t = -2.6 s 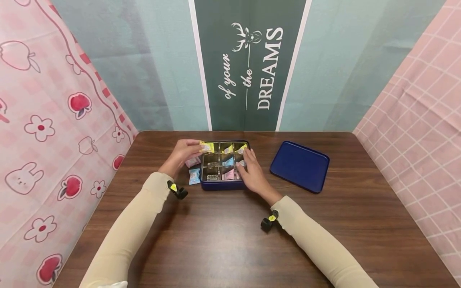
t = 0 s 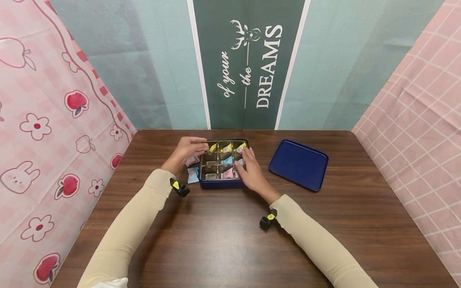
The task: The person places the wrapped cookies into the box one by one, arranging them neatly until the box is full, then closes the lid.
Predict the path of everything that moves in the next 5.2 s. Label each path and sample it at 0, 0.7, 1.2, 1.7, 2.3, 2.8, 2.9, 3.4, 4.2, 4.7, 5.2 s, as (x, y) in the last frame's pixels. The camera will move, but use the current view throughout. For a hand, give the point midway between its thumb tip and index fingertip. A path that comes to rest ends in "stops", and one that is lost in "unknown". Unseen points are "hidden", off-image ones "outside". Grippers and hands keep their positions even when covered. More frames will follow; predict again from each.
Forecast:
left hand: (210, 142) (207, 143) (203, 145) (201, 146) (196, 149) (193, 153) (193, 153) (193, 157) stops

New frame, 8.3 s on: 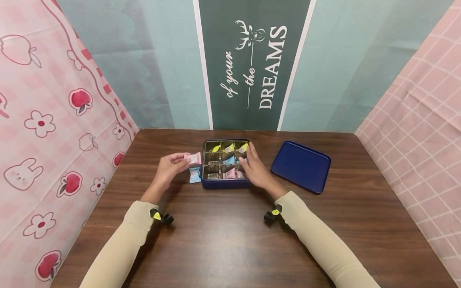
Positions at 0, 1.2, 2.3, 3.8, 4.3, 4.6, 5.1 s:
pink wrapped cookie: (194, 159) (200, 163) (208, 169) (207, 170) (205, 171) (206, 171) (210, 175)
left hand: (192, 158) (199, 162) (206, 165) (206, 167) stops

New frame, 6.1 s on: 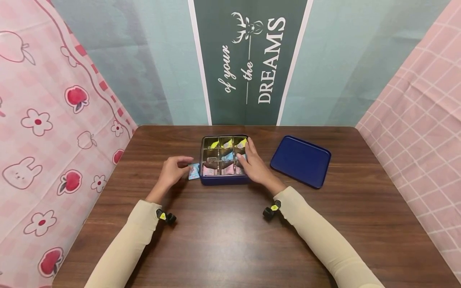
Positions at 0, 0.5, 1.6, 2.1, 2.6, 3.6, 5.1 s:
blue wrapped cookie: (194, 171) (194, 172) (190, 172) (187, 171) (189, 167) (189, 159) (200, 154)
left hand: (195, 164) (198, 167) (193, 168) (190, 166) (189, 163) (188, 155) (198, 150)

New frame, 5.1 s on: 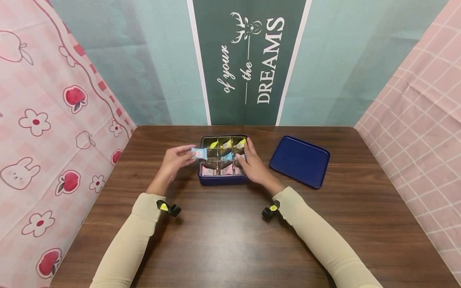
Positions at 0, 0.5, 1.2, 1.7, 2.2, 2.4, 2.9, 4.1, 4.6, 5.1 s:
blue wrapped cookie: (200, 154) (204, 152) (208, 153) (210, 153) stops
left hand: (197, 150) (202, 149) (208, 149) (212, 150) (211, 150) (209, 149) (220, 146) (283, 170) stops

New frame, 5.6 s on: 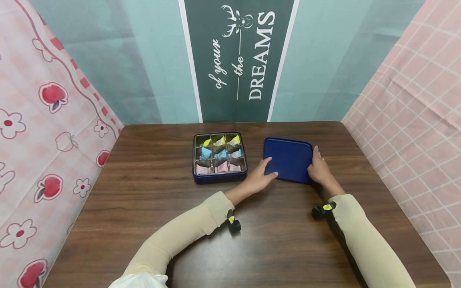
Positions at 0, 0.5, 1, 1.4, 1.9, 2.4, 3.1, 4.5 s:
dark blue tin lid: (289, 160) (291, 160) (298, 155) (299, 152) (297, 143) (286, 130) (264, 116) (240, 112)
left hand: (280, 165) (280, 163) (278, 158) (274, 154) (268, 149) (253, 139) (233, 128) (209, 119)
right hand: (322, 155) (324, 150) (336, 141) (340, 137) (332, 131) (323, 118) (303, 103) (276, 106)

